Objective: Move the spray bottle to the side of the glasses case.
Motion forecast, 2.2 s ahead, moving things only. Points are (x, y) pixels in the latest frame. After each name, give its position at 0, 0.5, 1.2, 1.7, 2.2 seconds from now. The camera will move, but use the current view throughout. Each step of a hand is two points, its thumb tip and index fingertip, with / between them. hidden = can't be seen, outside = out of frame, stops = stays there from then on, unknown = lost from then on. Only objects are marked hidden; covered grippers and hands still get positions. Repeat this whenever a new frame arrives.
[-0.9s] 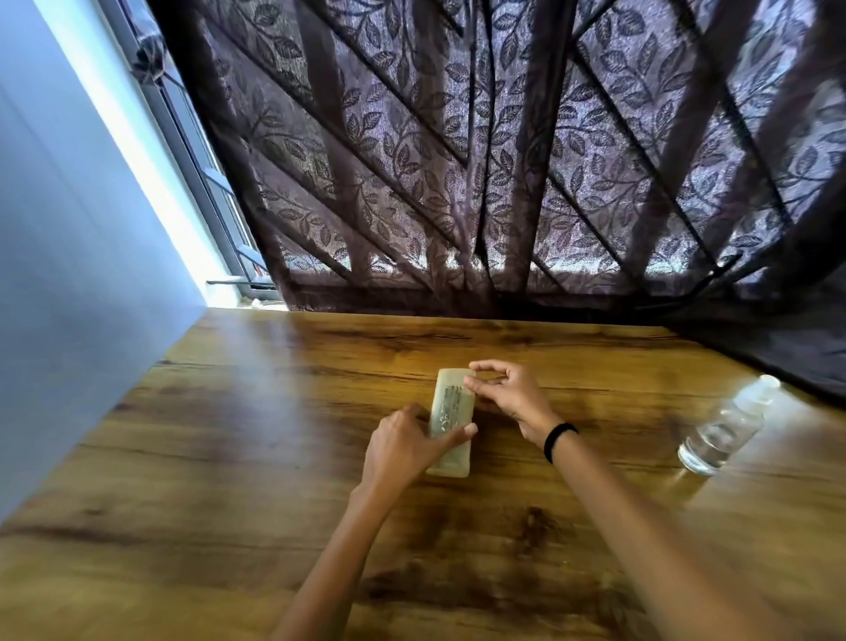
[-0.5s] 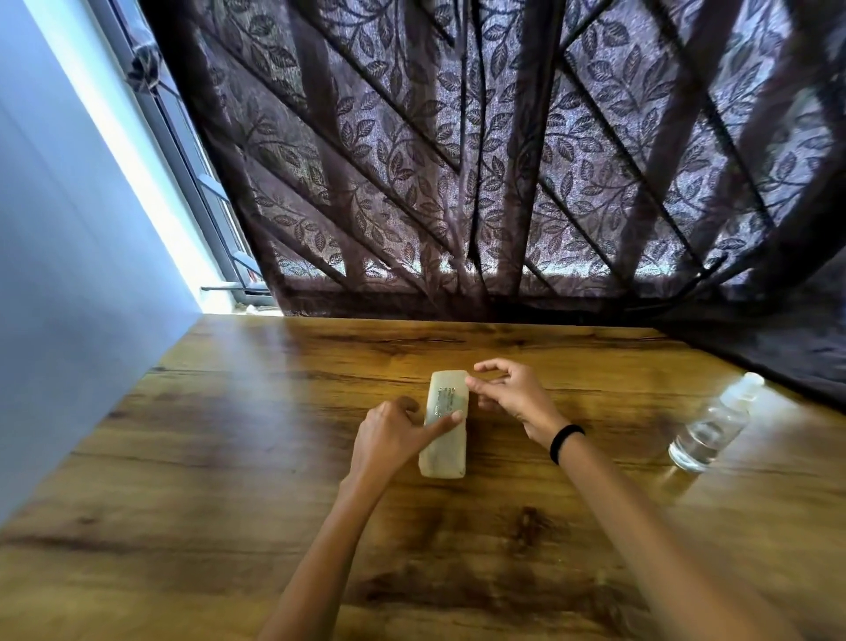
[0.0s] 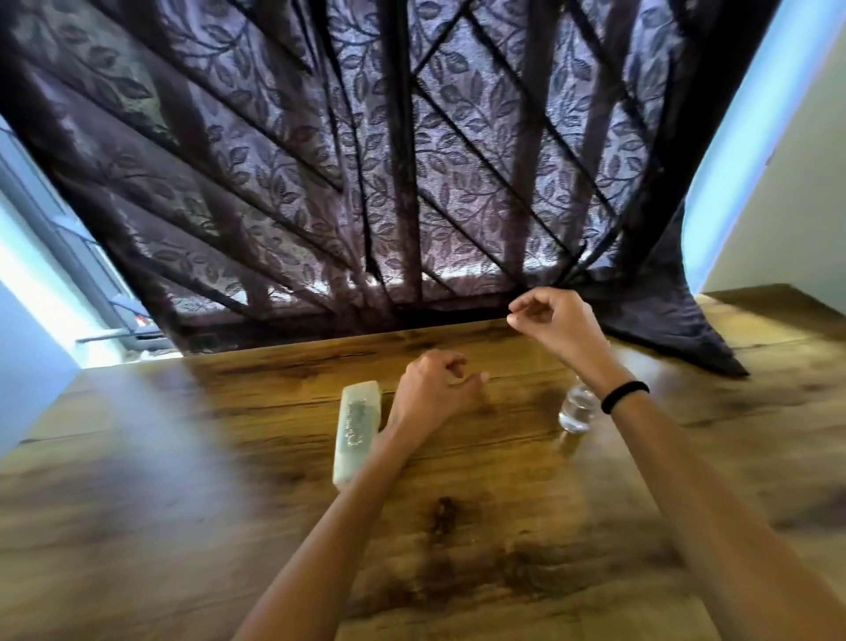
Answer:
small clear spray bottle: (582, 399) (594, 389) (440, 360) (386, 352) (383, 352)
left hand: (484, 373)/(465, 356) (595, 402)/(579, 365) (449, 365)/(431, 348) (396, 356)/(380, 338) (391, 345)/(357, 310)
right hand: (507, 318)/(510, 313) (581, 360)/(595, 351) (430, 333)/(433, 322) (373, 327)/(377, 318) (376, 318)/(382, 305)

